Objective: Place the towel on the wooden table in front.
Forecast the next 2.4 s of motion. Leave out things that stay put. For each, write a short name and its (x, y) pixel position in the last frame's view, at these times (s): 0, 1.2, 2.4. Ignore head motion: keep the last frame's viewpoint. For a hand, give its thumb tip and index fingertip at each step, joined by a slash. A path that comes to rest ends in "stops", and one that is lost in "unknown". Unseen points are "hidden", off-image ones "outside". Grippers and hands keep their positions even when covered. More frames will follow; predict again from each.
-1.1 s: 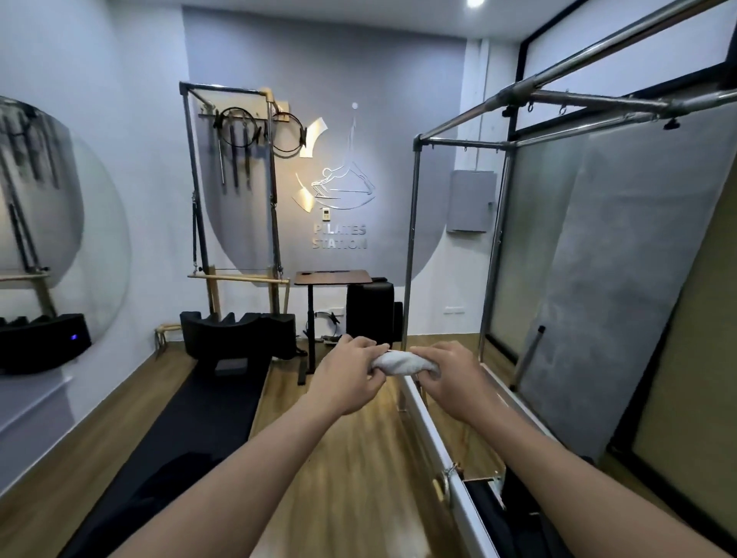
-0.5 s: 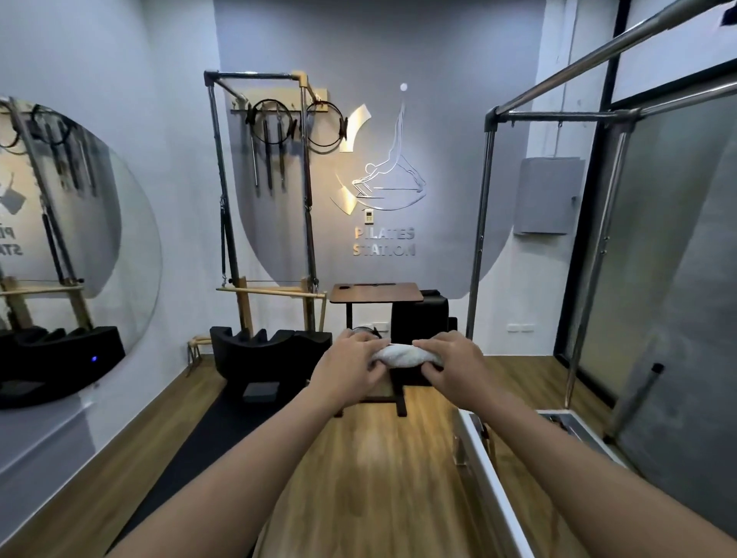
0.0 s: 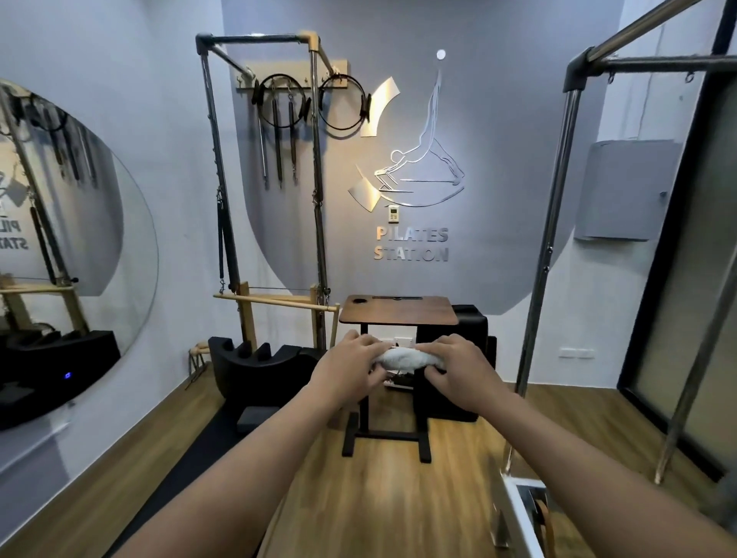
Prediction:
small white folded towel: (407, 359) (408, 291) (397, 303)
left hand: (382, 357)/(391, 333) (399, 291)/(402, 286) (393, 306)/(394, 303)
right hand: (423, 359)/(413, 338) (415, 293)/(412, 288) (405, 310)/(404, 305)

